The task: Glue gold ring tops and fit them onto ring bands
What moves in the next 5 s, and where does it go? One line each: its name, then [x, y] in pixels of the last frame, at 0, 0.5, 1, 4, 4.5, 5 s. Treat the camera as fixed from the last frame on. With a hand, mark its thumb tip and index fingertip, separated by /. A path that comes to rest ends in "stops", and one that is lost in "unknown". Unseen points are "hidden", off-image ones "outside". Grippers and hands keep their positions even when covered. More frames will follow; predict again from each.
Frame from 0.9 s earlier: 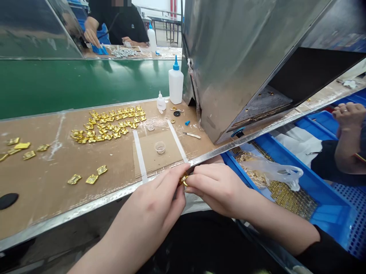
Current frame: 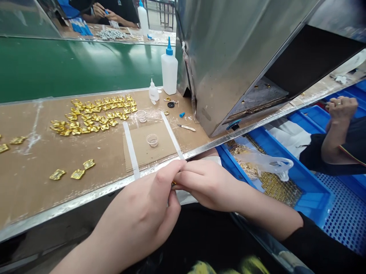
gold ring with square top: [174, 184] [170, 178] [170, 184] [164, 212] [162, 213] [165, 205]
left hand: [171, 190]/[184, 165] [169, 187]/[178, 165] [165, 190]/[173, 174] unknown
right hand: [179, 186]/[173, 189] [174, 189]/[173, 187] [173, 195]/[174, 191] [174, 219]/[156, 213] [174, 222]/[155, 215] [175, 210]/[159, 210]

